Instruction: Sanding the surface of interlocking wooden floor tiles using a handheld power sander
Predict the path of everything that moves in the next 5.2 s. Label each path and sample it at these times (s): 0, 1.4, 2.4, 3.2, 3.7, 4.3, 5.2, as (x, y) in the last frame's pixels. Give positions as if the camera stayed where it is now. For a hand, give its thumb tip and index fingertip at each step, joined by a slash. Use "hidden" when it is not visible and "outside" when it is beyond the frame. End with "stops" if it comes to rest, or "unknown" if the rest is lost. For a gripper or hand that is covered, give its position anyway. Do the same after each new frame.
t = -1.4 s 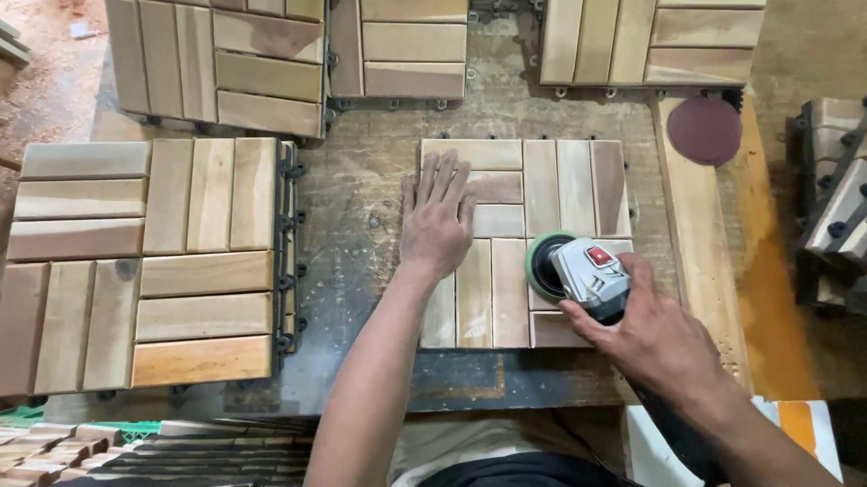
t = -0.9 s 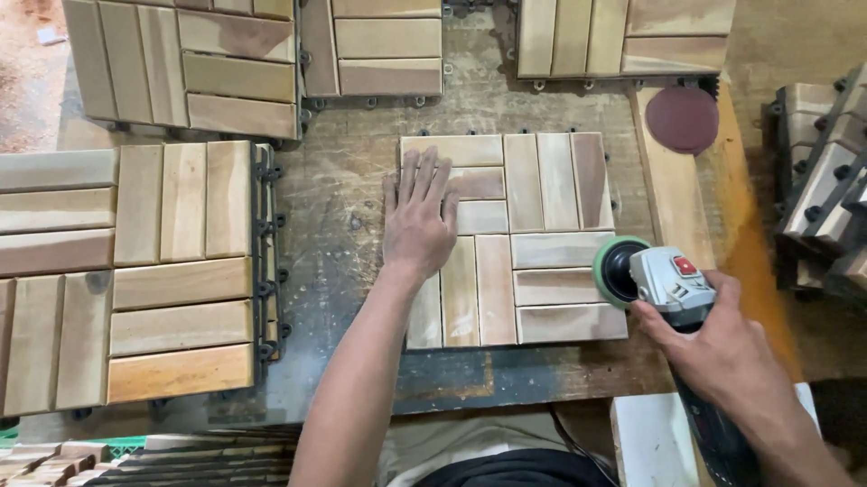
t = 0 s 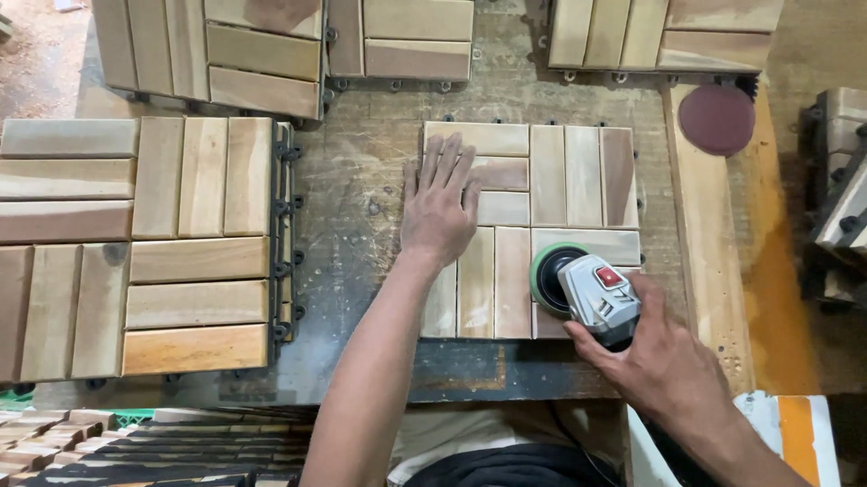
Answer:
handheld power sander with green pad: (600, 300) (597, 334) (586, 326) (559, 260) (535, 308) (512, 278) (482, 299)
left hand: (477, 185)/(472, 148) (477, 184)/(472, 145) (478, 185)/(471, 146) (472, 176)/(468, 145) (452, 167)/(468, 146) (435, 166)/(459, 140) (322, 229)/(370, 192)
right hand: (574, 328)/(632, 282) (571, 365)/(634, 315) (562, 361)/(623, 307) (537, 292)/(587, 240) (518, 351)/(556, 282) (497, 323)/(535, 253) (472, 346)/(501, 275)

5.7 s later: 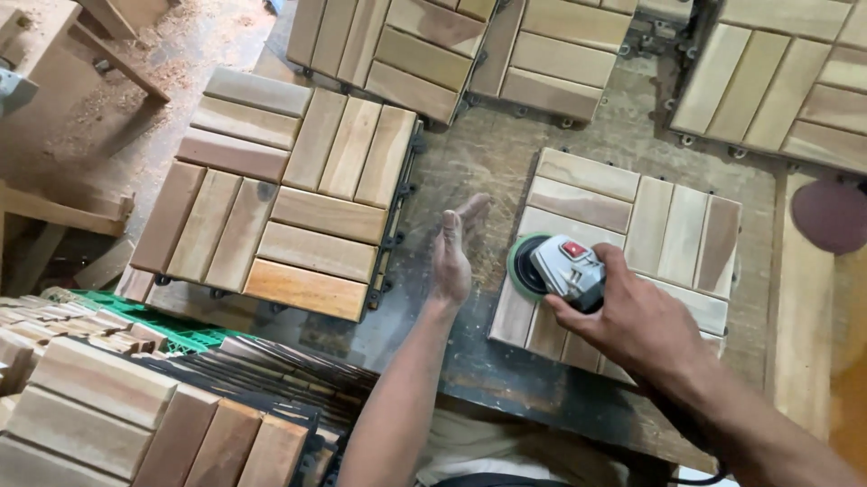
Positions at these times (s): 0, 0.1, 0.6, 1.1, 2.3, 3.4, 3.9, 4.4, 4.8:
handheld power sander with green pad: (570, 271) (570, 252) (613, 224) (704, 224) (715, 182) (710, 180) (797, 230) (750, 357) (762, 354)
left hand: (445, 215)/(485, 195) (447, 210)/(486, 194) (515, 227)/(503, 198) (555, 256)/(519, 213) (556, 254)/(531, 206) (594, 271)/(563, 214) (653, 255)/(633, 197) (636, 240)/(640, 194) (636, 241)/(638, 198)
right hand: (548, 302)/(593, 252) (548, 281)/(595, 242) (587, 246)/(640, 219) (668, 231)/(748, 223) (677, 181)/(753, 185) (677, 181)/(740, 183) (758, 232)/(821, 232) (726, 369)/(779, 352) (736, 359)/(793, 356)

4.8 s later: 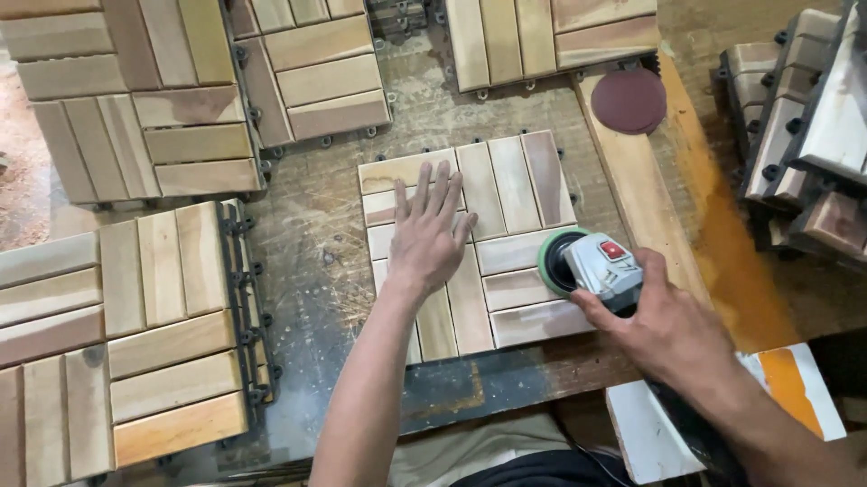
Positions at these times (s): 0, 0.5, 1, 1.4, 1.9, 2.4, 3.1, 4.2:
handheld power sander with green pad: (606, 272) (565, 205) (501, 148) (516, 178) (597, 218) (532, 116) (614, 246) (683, 292)
left hand: (474, 215)/(460, 174) (451, 213)/(414, 174) (428, 192)/(407, 163) (435, 178)/(423, 148) (493, 192)/(475, 152) (534, 338)/(518, 279) (522, 348)/(482, 276) (524, 308)/(520, 258)
right hand: (579, 292)/(637, 256) (540, 224)/(597, 190) (481, 168)/(528, 134) (495, 205)/(542, 166) (574, 239)/(624, 201) (508, 134)/(562, 99) (587, 266)/(644, 230) (651, 312)/(713, 275)

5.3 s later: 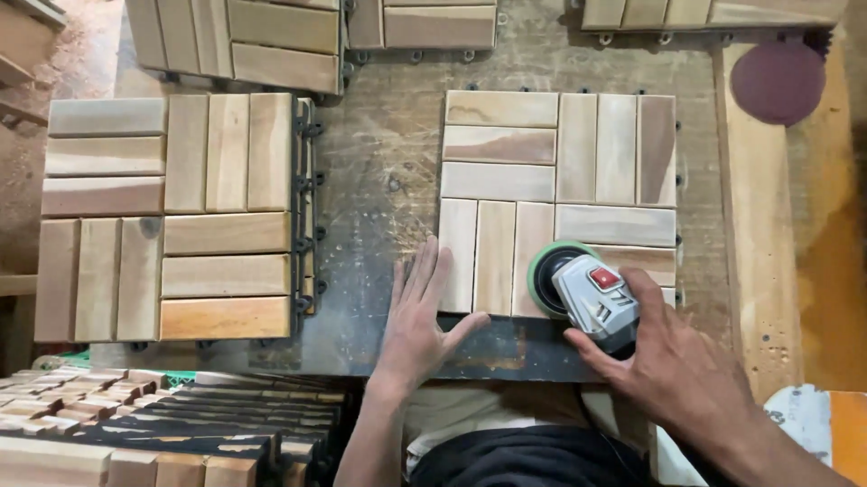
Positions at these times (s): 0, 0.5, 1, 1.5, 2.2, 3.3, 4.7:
handheld power sander with green pad: (597, 302) (599, 171) (556, 288) (546, 307) (479, 277) (606, 78) (730, 283)
left hand: (486, 317)/(444, 245) (479, 319)/(446, 251) (462, 307)/(442, 250) (423, 287)/(429, 247) (366, 293)/(354, 252) (529, 251)/(466, 203) (547, 182)/(511, 122)
right hand: (575, 343)/(623, 275) (569, 197)/(632, 140) (539, 329)/(574, 252) (529, 353)/(565, 275) (467, 319)/(498, 240) (570, 98)/(639, 65) (697, 299)/(764, 264)

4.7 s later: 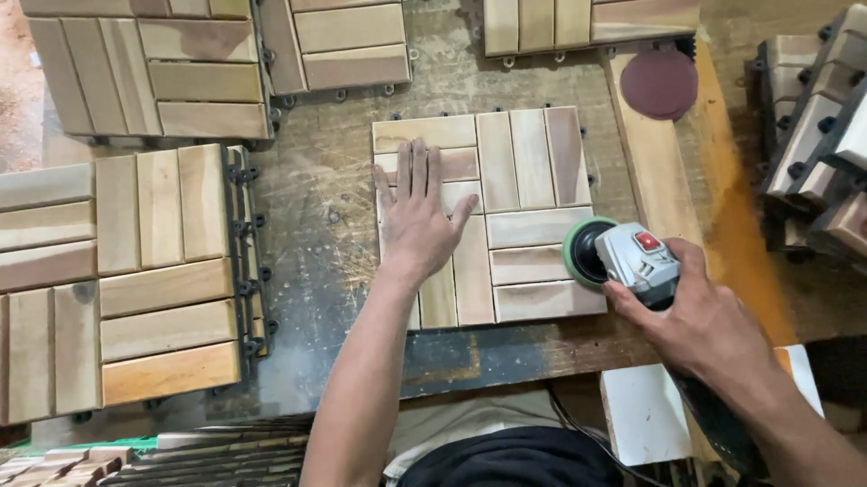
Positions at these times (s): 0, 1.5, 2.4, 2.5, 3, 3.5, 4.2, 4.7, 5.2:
handheld power sander with green pad: (639, 265) (463, 301) (416, 210) (429, 245) (423, 249) (391, 122) (483, 100) (445, 129) (453, 158)
left hand: (474, 195)/(433, 144) (383, 324)/(368, 286) (356, 328)/(350, 296) (349, 328)/(345, 295) (369, 322)/(347, 288) (452, 267)/(390, 229) (440, 191)/(395, 156) (397, 183)/(369, 155) (383, 193)/(352, 153)
right hand: (611, 283)/(668, 244) (451, 344)/(481, 271) (401, 248)/(436, 184) (415, 282)/(447, 220) (413, 290)/(440, 222) (367, 150)/(413, 96) (455, 127)/(513, 83) (409, 146)/(473, 119) (419, 181)/(480, 147)

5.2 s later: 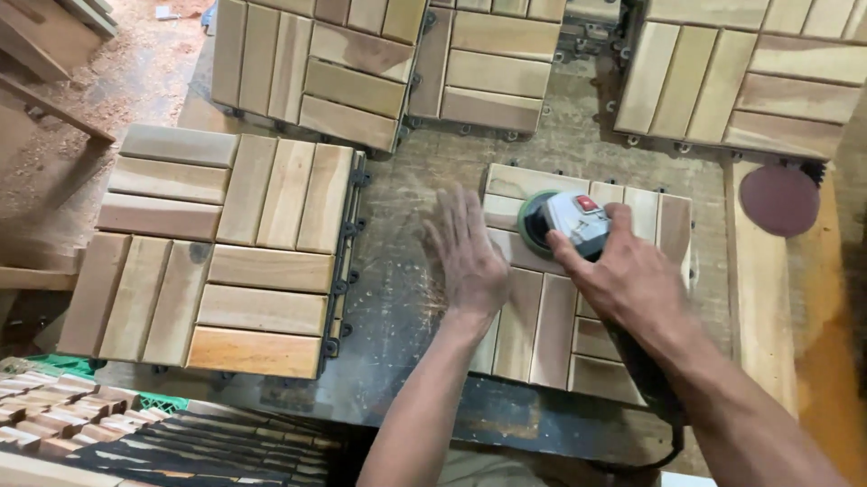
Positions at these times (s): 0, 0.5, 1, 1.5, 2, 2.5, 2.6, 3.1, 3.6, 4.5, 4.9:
handheld power sander with green pad: (580, 225) (675, 197) (698, 332) (746, 237) (666, 172) (606, 172) (602, 172) (700, 184) (737, 214) (738, 253) (741, 267)
left hand: (486, 233)/(472, 190) (526, 228)/(504, 186) (532, 243)/(508, 197) (610, 302)/(569, 237) (603, 298)/(567, 233) (598, 293)/(554, 230) (597, 291)/(552, 230) (597, 293)/(554, 231) (600, 292)/(555, 233) (599, 292)/(555, 233) (592, 290)/(554, 224)
right hand: (546, 239)/(604, 219) (651, 202)/(702, 190) (677, 344)/(718, 321) (718, 243)/(773, 235) (643, 176)/(694, 169) (581, 178)/(632, 168) (578, 181)/(630, 173) (671, 184)/(727, 182) (714, 218)/(770, 213) (714, 253)/(771, 249) (715, 272)/(773, 257)

